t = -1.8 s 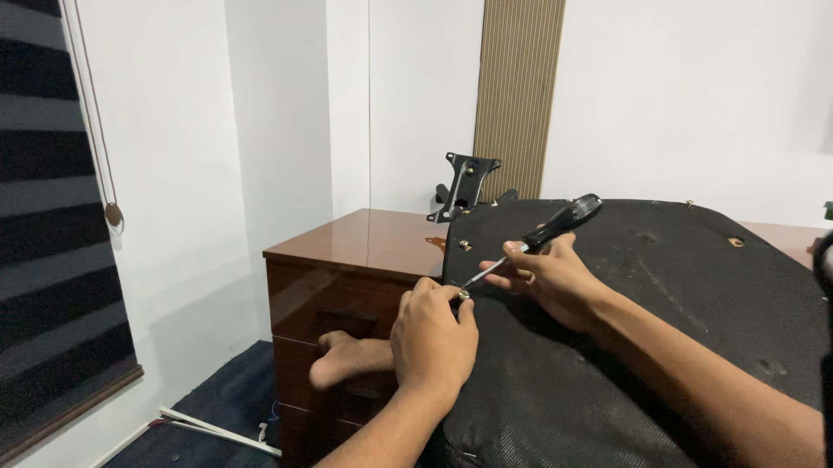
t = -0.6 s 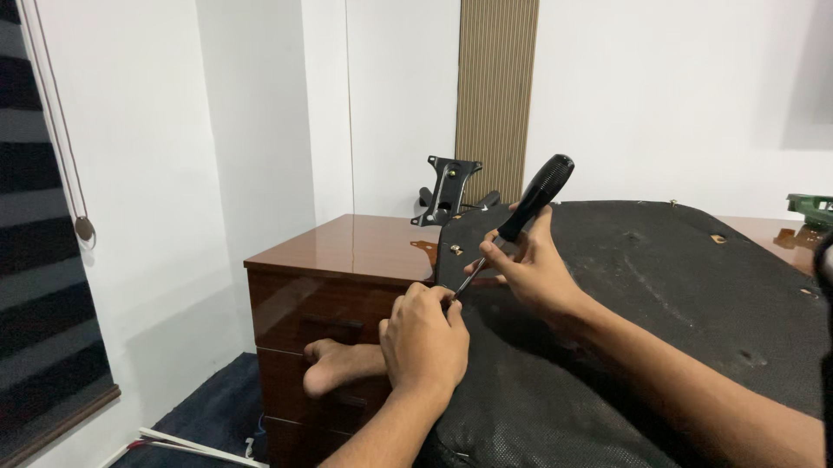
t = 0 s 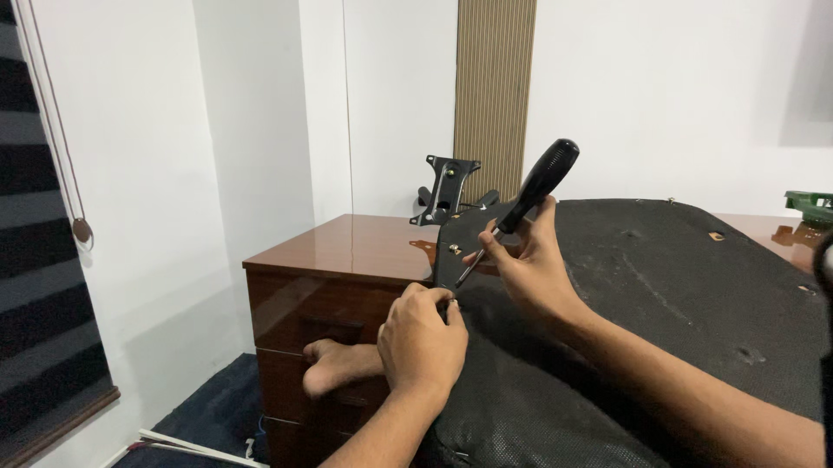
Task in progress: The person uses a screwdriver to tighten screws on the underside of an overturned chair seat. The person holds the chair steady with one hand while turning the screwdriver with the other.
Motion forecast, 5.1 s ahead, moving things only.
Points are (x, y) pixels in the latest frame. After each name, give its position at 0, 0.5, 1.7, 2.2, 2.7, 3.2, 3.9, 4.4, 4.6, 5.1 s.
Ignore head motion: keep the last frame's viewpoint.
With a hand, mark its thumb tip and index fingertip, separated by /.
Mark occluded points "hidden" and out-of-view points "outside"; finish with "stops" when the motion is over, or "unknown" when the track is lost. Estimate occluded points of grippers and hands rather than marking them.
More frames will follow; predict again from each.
black-handled screwdriver: (514, 218) (517, 224) (532, 237) stops
left hand: (454, 305)/(449, 303) (457, 303)/(455, 301) (457, 300)/(457, 298) (461, 301)/(458, 289) (456, 302)/(455, 295) (461, 303)/(467, 299) (459, 302)/(469, 297) (460, 302)/(472, 299) (456, 301)/(459, 287) (468, 310)/(471, 290)
right hand: (482, 234)/(513, 198) (492, 239)/(521, 211) (510, 240)/(534, 237) stops

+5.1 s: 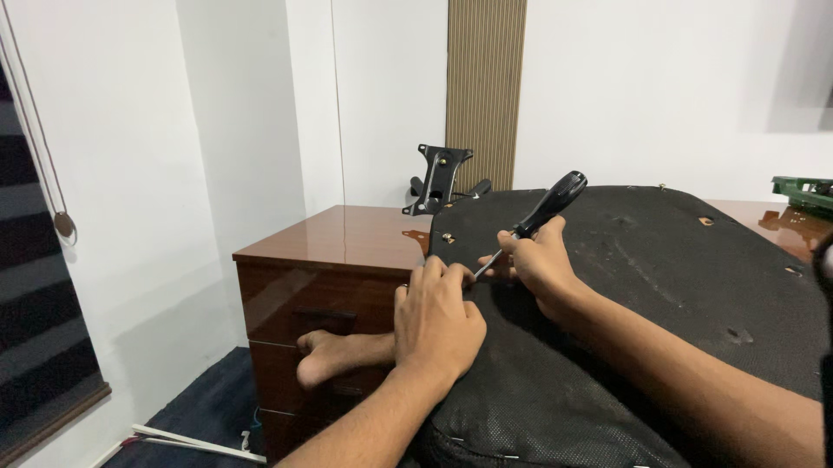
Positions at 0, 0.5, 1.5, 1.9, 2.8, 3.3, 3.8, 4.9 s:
black-handled screwdriver: (527, 227) (528, 228) (529, 222) (508, 217) (492, 216) stops
left hand: (462, 301)/(465, 280) (454, 292)/(447, 297) (455, 295)/(446, 288) (447, 295)/(451, 279) (449, 300)/(442, 282) (448, 302)/(439, 279) (448, 301)/(438, 280) (449, 299)/(435, 274)
right hand: (504, 231)/(529, 227) (505, 232)/(530, 227) (506, 222)/(530, 218) (486, 223)/(516, 199) (465, 239)/(496, 197) stops

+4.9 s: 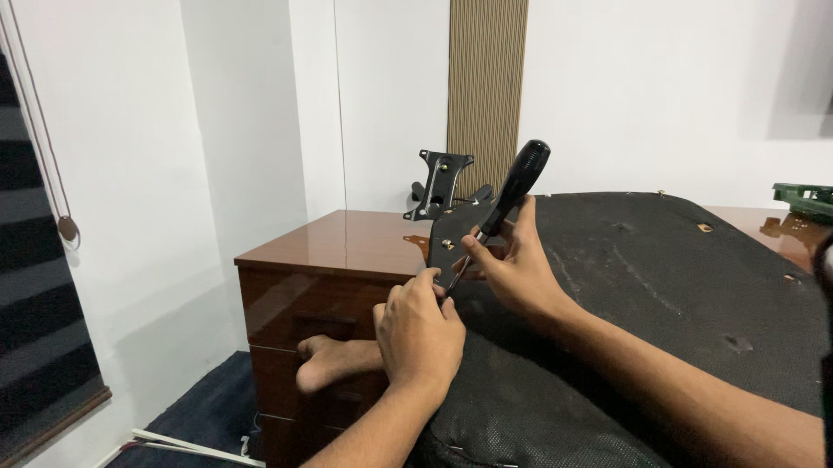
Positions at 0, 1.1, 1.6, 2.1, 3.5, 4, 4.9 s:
black-handled screwdriver: (496, 220) (490, 215) (465, 220) (458, 220) (444, 218) stops
left hand: (449, 303)/(435, 277) (447, 294)/(445, 289) (441, 297)/(443, 301) (436, 299)/(436, 298) (436, 297)/(426, 281) (437, 302)/(427, 285) (436, 300)/(433, 292)
right hand: (466, 241)/(498, 197) (469, 222)/(480, 202) (455, 233)/(447, 197) (444, 259)/(434, 226) (437, 266)/(429, 263) (433, 268)/(435, 271) (435, 268)/(429, 262)

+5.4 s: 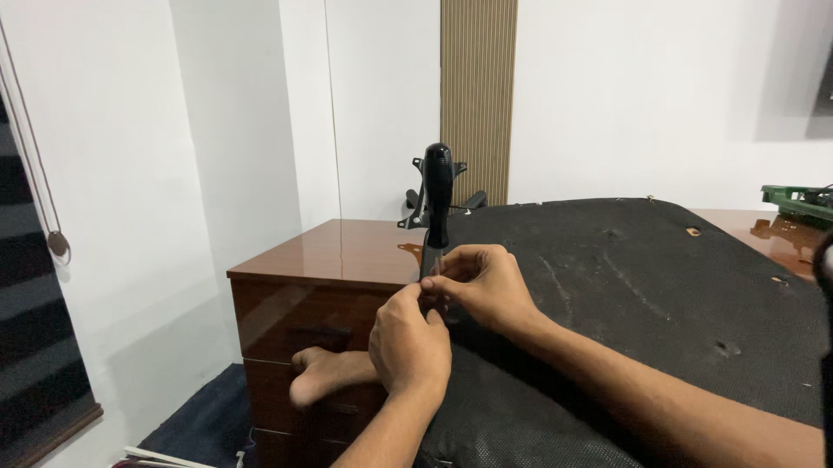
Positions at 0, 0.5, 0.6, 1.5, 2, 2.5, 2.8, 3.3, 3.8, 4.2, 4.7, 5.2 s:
black-handled screwdriver: (437, 227) (428, 229) (430, 228) (435, 229) (423, 231) (441, 226) (449, 225) (442, 225) (425, 227) (422, 229) (416, 233) (434, 228)
right hand: (429, 283)/(435, 279) (429, 277)/(422, 265) (429, 276)/(422, 264) (424, 283)/(436, 273) (427, 273)/(414, 265) (434, 270)/(431, 263) (436, 270)/(439, 267) (430, 273)/(434, 269) (428, 276)/(420, 268) (426, 279)/(426, 273) (422, 279)/(416, 267) (430, 278)/(424, 269)

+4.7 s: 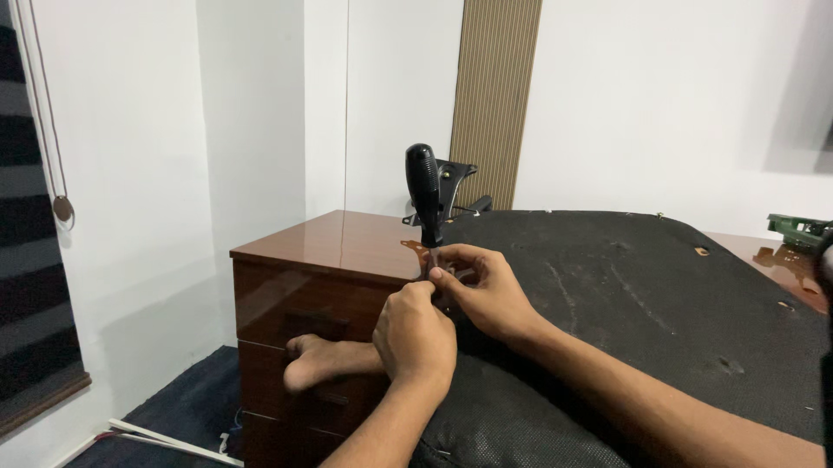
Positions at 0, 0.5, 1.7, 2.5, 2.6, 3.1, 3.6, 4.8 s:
black-handled screwdriver: (429, 227) (447, 225) (457, 225) (438, 224) (425, 226) (443, 223) stops
right hand: (431, 274)/(425, 262) (439, 274)/(434, 264) stops

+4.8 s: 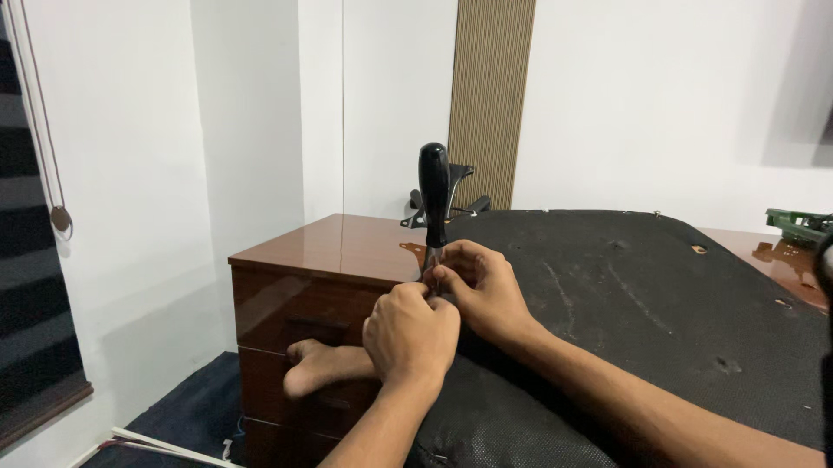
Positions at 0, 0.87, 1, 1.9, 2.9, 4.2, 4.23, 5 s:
black-handled screwdriver: (435, 227) (437, 169) (440, 168) (456, 169) (454, 174) (465, 177) (462, 177) (440, 289)
left hand: (431, 293)/(426, 302) (462, 149)/(455, 193) (473, 155)/(459, 194) (466, 179)/(449, 160) (495, 179)/(475, 203) (440, 121)/(474, 189) (434, 118)/(469, 186) (462, 145)/(466, 161)
right hand: (435, 271)/(431, 263) (434, 283)/(420, 274) (434, 290)/(419, 281) (439, 282)/(428, 276) (445, 301)/(425, 279) (432, 299)/(425, 279) (433, 298)/(425, 280) (433, 293)/(426, 281)

